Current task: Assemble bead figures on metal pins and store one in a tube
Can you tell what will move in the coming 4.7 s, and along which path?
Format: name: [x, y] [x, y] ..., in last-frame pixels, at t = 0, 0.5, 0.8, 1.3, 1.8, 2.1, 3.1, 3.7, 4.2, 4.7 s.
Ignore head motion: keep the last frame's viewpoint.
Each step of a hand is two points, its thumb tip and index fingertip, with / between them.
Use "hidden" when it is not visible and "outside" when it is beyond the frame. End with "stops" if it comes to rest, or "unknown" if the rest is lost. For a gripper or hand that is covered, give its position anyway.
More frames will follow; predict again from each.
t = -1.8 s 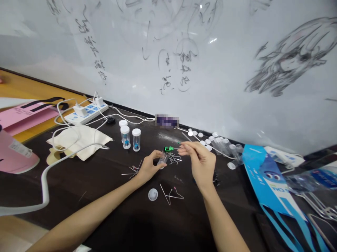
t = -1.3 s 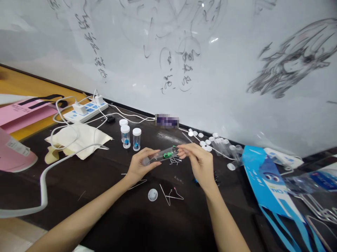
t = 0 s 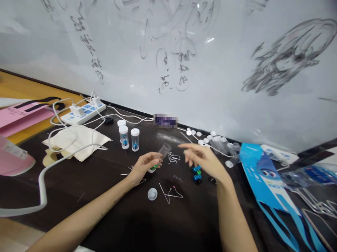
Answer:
green bead figure on a pin: [154, 167] [155, 169] [156, 172] [154, 172] hidden hidden hidden [141, 159] [126, 153] [126, 153]
clear plastic tube: [161, 157] [157, 159] [160, 163] [162, 162] [164, 162] [164, 162] [164, 164] [140, 154] [124, 148] [125, 149]
white tube cap: [201, 146] [202, 147] [202, 149] [190, 145] [173, 155] [173, 156] [173, 157] [137, 144] [120, 141] [121, 140]
left hand: [159, 160]/[162, 157] [156, 157]/[163, 160] [160, 165]/[163, 163] [162, 167]/[162, 161] [163, 169]/[163, 163] [163, 169]/[164, 164] [163, 170]/[164, 165] [143, 160]/[142, 150] [128, 152]/[124, 146] [129, 152]/[125, 149]
right hand: [186, 151]/[180, 145] [199, 148]/[200, 143] [199, 149]/[200, 145] [191, 148]/[188, 142] [175, 158]/[169, 151] [176, 158]/[169, 151] [174, 160]/[167, 150] [207, 142]/[204, 134] [201, 150]/[202, 146] [201, 151]/[203, 148]

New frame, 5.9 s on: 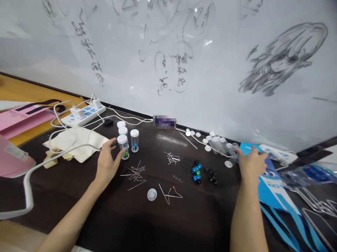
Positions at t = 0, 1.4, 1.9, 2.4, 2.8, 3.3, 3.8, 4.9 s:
white tube cap: hidden [171, 159] [180, 151] [164, 172] [164, 171] [159, 163] stops
clear plastic tube: hidden [162, 156] [155, 152] stops
blue bead figure: hidden hidden hidden hidden hidden hidden [194, 173] [162, 179]
left hand: [124, 150]/[116, 138] [140, 164]/[139, 165] [137, 162]/[137, 164] [140, 161]/[141, 163] [139, 159]/[143, 160] [146, 169]/[148, 173] [149, 170]/[151, 172] [149, 170]/[150, 171]
right hand: [238, 147]/[249, 144] [163, 155]/[162, 146] [180, 154]/[175, 148] [169, 174]/[163, 173] [164, 172]/[163, 163] [158, 166]/[158, 160] [193, 173]/[192, 174] [166, 186]/[165, 188]

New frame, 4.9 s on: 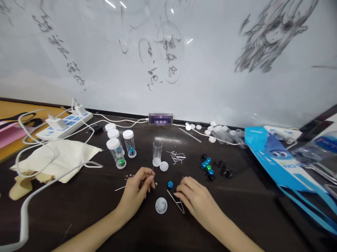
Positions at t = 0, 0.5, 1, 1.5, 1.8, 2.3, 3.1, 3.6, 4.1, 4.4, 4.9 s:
metal pin with round head: [155, 182] [168, 213] [179, 183] hidden hidden hidden [171, 186] stops
thin white stick: hidden hidden hidden hidden hidden hidden [175, 157] [181, 164] [164, 207] [162, 204] [161, 198]
left hand: [153, 176]/[154, 176] [166, 207]/[169, 211] [165, 183]/[168, 180] [172, 189]/[173, 186] [172, 189]/[172, 186] [171, 189]/[172, 188] [167, 189]/[167, 180] [159, 181]/[162, 175] [168, 207]/[172, 209] [170, 205]/[170, 211] [163, 226]/[158, 196]
right hand: [177, 191]/[176, 194] [180, 215]/[170, 204] [184, 175]/[183, 180] [175, 179]/[174, 186] [174, 179]/[174, 187] [169, 180]/[168, 189] [179, 156]/[177, 159] [185, 164]/[185, 171] [169, 207]/[167, 214] [171, 208]/[167, 209] [170, 202]/[167, 204]

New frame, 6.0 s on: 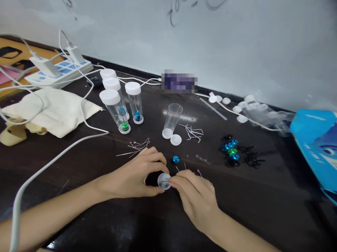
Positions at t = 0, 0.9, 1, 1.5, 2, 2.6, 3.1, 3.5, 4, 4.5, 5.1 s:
left hand: [163, 188]/[170, 180] [162, 189]/[170, 180] [163, 189]/[170, 180] [163, 189]/[169, 180] [163, 190]/[169, 181] [163, 189]/[168, 180] [163, 190]/[168, 182] [162, 189]/[168, 181] [161, 186]/[168, 177] [161, 184]/[165, 174] [167, 178]/[169, 166]
right hand: [177, 182]/[169, 183] [174, 186]/[166, 187] [174, 186]/[166, 186] [177, 185]/[169, 186] [177, 184]/[168, 187] [175, 185]/[167, 186] [174, 186]/[167, 187] [174, 187]/[167, 187] [175, 186]/[165, 182] [177, 184]/[168, 185] [185, 183]/[178, 187]

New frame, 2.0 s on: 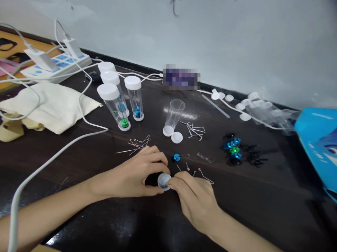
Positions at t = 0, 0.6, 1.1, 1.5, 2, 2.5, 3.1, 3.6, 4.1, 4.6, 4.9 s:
metal pin with round head: [187, 167] [187, 167] [187, 167] [187, 167] [187, 167] [187, 167] [187, 167] [184, 166] [162, 138] [172, 144] [171, 146]
blue bead figure: [176, 157] [176, 157] [176, 157] [176, 157] [176, 157] [176, 157] [176, 157] [176, 157] [169, 155] [168, 157] [168, 159]
thin white stick: [166, 184] [165, 184] [165, 185] [166, 185] [165, 182] [165, 180] [173, 184] [174, 185] [180, 165] stops
left hand: [163, 188]/[170, 179] [164, 188]/[169, 179] [164, 189]/[169, 180] [163, 188]/[169, 180] [162, 184]/[168, 175] [161, 182]/[166, 173] [167, 177]/[170, 164] [179, 161]/[183, 157] [176, 165]/[176, 161] [174, 165]/[177, 158] [176, 168]/[177, 161]
right hand: [178, 183]/[169, 186] [176, 184]/[168, 185] [175, 186]/[167, 186] [175, 186]/[168, 186] [176, 185]/[166, 180] [178, 183]/[168, 184] [186, 183]/[180, 187] [187, 183]/[182, 189] [190, 170]/[188, 175] stops

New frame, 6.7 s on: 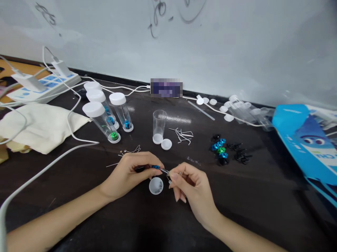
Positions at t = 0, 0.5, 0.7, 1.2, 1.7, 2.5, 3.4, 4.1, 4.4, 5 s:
blue bead figure: [156, 167] [154, 161] [155, 163] [156, 164] [156, 165] [156, 167] [155, 166] stops
thin white stick: [165, 172] [165, 165] [165, 167] [166, 168] [166, 167] [165, 170] [167, 170] [166, 167] [166, 165] [167, 168]
right hand: [171, 172]/[172, 182] [174, 170]/[171, 162] [177, 171]/[171, 169] [179, 170]/[172, 171] [178, 169]/[171, 170] [176, 175]/[170, 175] [178, 171]/[170, 170] [177, 171]/[169, 169] [173, 171]/[168, 164] [176, 170]/[170, 166]

